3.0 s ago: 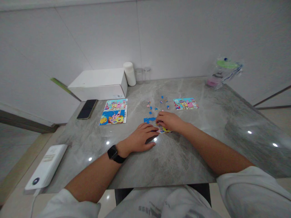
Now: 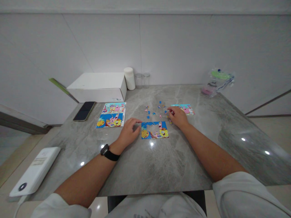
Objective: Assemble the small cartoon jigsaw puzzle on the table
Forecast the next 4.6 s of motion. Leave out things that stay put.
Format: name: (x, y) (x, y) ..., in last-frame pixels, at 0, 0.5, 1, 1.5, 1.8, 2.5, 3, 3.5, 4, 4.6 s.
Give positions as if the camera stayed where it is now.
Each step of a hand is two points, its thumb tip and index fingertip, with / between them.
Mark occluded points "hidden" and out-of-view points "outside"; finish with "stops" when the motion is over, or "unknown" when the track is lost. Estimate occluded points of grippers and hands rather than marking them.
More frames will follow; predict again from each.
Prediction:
small pink and blue puzzle piece: (165, 106) (165, 106) (165, 106) (165, 106) (163, 105) (150, 124) (144, 127) (149, 124) (151, 130) (151, 130)
left hand: (139, 127)/(141, 123) (140, 128)/(143, 124) (141, 127)/(143, 124) (141, 128)/(143, 125) (142, 129)/(144, 126) (144, 128)/(144, 127) (144, 129)/(144, 129) (145, 130)/(145, 131) (149, 141)/(154, 138) (150, 144)/(156, 139)
right hand: (169, 112)/(167, 110) (171, 112)/(169, 107) (171, 112)/(169, 110) (168, 109)/(167, 107) (164, 106)/(164, 105) (151, 126)/(151, 124) (146, 129)/(145, 126) (149, 126)/(149, 123) (155, 131)/(152, 132) (154, 131)/(152, 133)

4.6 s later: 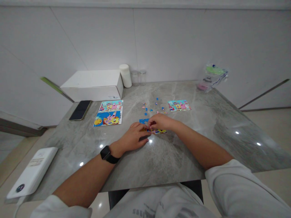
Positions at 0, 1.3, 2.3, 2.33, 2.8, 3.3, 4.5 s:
left hand: (148, 140)/(154, 135) (150, 142)/(155, 134) (152, 141)/(154, 133) (152, 141)/(154, 133) (150, 139)/(153, 132) (149, 136)/(152, 130) (142, 131)/(143, 123)
right hand: (152, 128)/(151, 130) (155, 130)/(154, 128) (155, 129)/(154, 128) (155, 129)/(154, 128) (156, 125)/(155, 125) (161, 127)/(160, 126) (161, 131)/(158, 126)

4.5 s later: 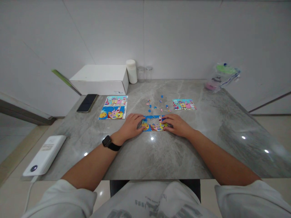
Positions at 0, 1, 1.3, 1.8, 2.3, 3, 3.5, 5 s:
left hand: (145, 127)/(146, 119) (146, 127)/(147, 120) (147, 127)/(149, 123) (151, 135)/(155, 132) (150, 136)/(155, 132) (151, 137)/(155, 133) (151, 137)/(155, 133) (155, 141)/(158, 133)
right hand: (163, 129)/(161, 124) (163, 129)/(160, 125) (163, 127)/(161, 124) (155, 126)/(153, 124) stops

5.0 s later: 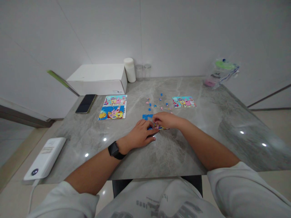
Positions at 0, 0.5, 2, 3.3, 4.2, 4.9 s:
small pink and blue puzzle piece: (154, 125) (154, 124) (137, 119) stops
left hand: (156, 139)/(159, 131) (156, 139)/(160, 131) (139, 119)/(138, 119) (154, 132)/(156, 130) (152, 133)/(155, 131) (151, 132)/(154, 131)
right hand: (156, 123)/(154, 125) (156, 123)/(154, 124) (150, 124)/(149, 123) (175, 116)/(174, 116) (157, 129)/(157, 128) (177, 114)/(176, 114)

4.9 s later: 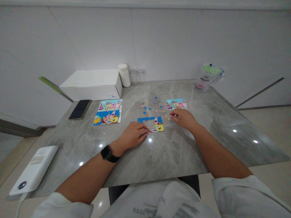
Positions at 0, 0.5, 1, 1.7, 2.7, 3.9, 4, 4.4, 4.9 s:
small pink puzzle piece: (166, 116) (166, 116) (166, 116) (167, 116) (144, 122) (153, 126) stops
left hand: (147, 135)/(150, 134) (146, 134)/(150, 133) (146, 134)/(150, 132) (146, 132)/(150, 131) (142, 124)/(141, 125) (148, 137)/(152, 134) (148, 138)/(152, 135) (150, 141)/(154, 135) (150, 141)/(154, 135)
right hand: (171, 116)/(170, 116) (171, 118)/(171, 119) (171, 122)/(171, 120) (170, 116)/(168, 117) (146, 121)/(143, 120) (155, 125)/(152, 126) stops

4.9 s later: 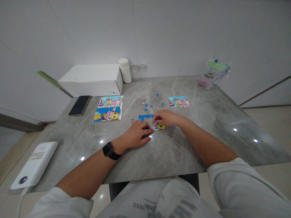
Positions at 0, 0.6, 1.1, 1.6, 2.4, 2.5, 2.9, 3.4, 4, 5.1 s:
small pink and blue puzzle piece: (132, 121) (132, 121) (132, 121) (132, 120) (133, 119) (134, 118) (141, 118) (147, 120) stops
small pink puzzle piece: (155, 123) (152, 120) (153, 117) (167, 112) (169, 111) hidden hidden hidden hidden hidden
left hand: (151, 139)/(155, 133) (151, 139)/(155, 133) (151, 139)/(155, 132) (132, 117)/(134, 114) (133, 121)/(134, 120) (135, 120)/(136, 120) (141, 119)/(140, 117) (146, 132)/(150, 130) (147, 134)/(150, 132) (138, 119)/(140, 117)
right hand: (157, 122)/(155, 124) (154, 121)/(151, 121) (153, 119)/(152, 118) (168, 112)/(167, 113) (171, 111)/(170, 111) (164, 110)/(162, 111) (143, 119)/(140, 117) (149, 120)/(147, 120) (148, 121)/(147, 121) (154, 106)/(152, 105)

